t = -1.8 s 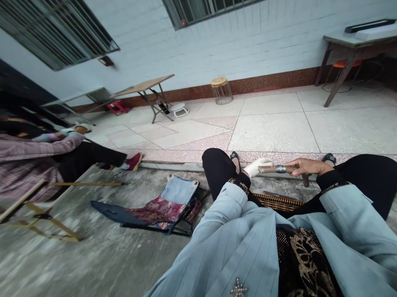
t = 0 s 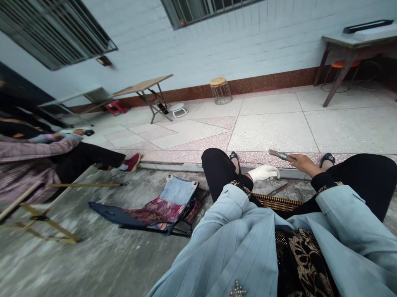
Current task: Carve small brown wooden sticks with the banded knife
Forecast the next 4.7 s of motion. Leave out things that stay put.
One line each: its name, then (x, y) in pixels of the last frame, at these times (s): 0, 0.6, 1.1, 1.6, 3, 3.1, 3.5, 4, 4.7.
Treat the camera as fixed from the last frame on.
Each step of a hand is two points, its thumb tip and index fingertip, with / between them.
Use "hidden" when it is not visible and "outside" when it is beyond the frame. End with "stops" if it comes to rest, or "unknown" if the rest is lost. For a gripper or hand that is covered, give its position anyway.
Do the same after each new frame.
banded knife with wooden handle: (283, 156) (279, 176) (285, 150) (280, 177) (281, 173) (281, 177) (281, 153) (290, 148) (281, 175)
small brown wooden stick: (279, 188) (279, 188) (271, 188) (274, 187) (269, 185) (267, 188) (268, 185) (263, 186) (261, 185)
left hand: (279, 174)/(279, 178) (274, 167)/(274, 171) (278, 172)/(278, 177) (275, 168)/(275, 172) (275, 170)/(276, 174) (274, 167)/(275, 171) (276, 169)/(277, 174) (279, 176)/(279, 180) (267, 161)/(269, 164)
right hand: (290, 164)/(287, 157) (291, 180)/(281, 175) (290, 159)/(287, 153) (292, 180)/(285, 177) (291, 178)/(286, 175) (292, 181)/(285, 177) (287, 162)/(282, 154) (294, 155)/(293, 150) (293, 179)/(285, 174)

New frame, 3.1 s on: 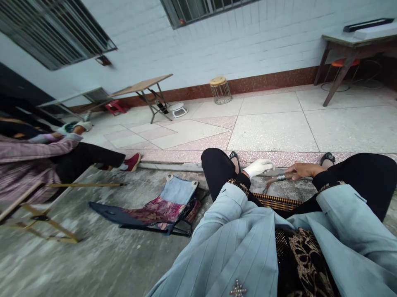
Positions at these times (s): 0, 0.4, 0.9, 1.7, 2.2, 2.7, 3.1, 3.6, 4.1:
banded knife with wooden handle: (281, 177) (281, 152) (289, 147) (281, 175) (282, 155) (284, 149) (286, 145) (281, 172) (281, 151)
small brown wooden stick: (267, 187) (268, 185) (263, 185) (261, 185) (260, 186) (257, 188) (257, 187) (255, 189) hidden
left hand: (273, 167)/(274, 171) (276, 168)/(277, 173) (279, 175)/(279, 180) (267, 161)/(269, 164) (276, 172)/(277, 176) (276, 170)/(275, 173) (279, 171)/(279, 176) (279, 172)/(277, 176) (279, 168)/(279, 173)
right hand: (292, 181)/(285, 176) (287, 161)/(282, 153) (294, 155)/(293, 149) (292, 178)/(284, 174) (288, 163)/(284, 155) unknown

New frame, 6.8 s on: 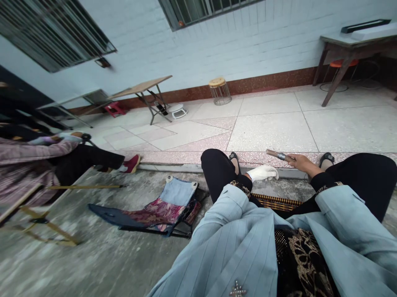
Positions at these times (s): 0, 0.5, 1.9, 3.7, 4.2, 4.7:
banded knife with wooden handle: (282, 156) (279, 180) (279, 157) (282, 171) (285, 160) (287, 148)
left hand: (277, 175)/(278, 180) (276, 171)/(275, 176) (275, 167)/(275, 172) (278, 176)/(278, 181) (274, 169)/(275, 173) (278, 173)/(279, 178)
right hand: (288, 163)/(285, 157) (291, 183)/(282, 179) (285, 164)/(279, 158) (291, 174)/(285, 170) unknown

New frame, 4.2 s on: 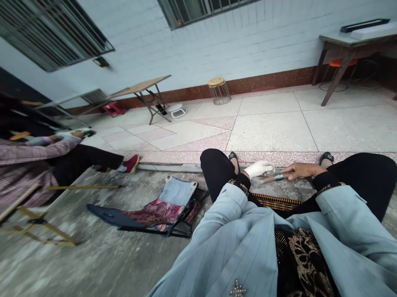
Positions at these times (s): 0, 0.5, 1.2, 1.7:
banded knife with wooden handle: (284, 159) (287, 147) (279, 173) (276, 152)

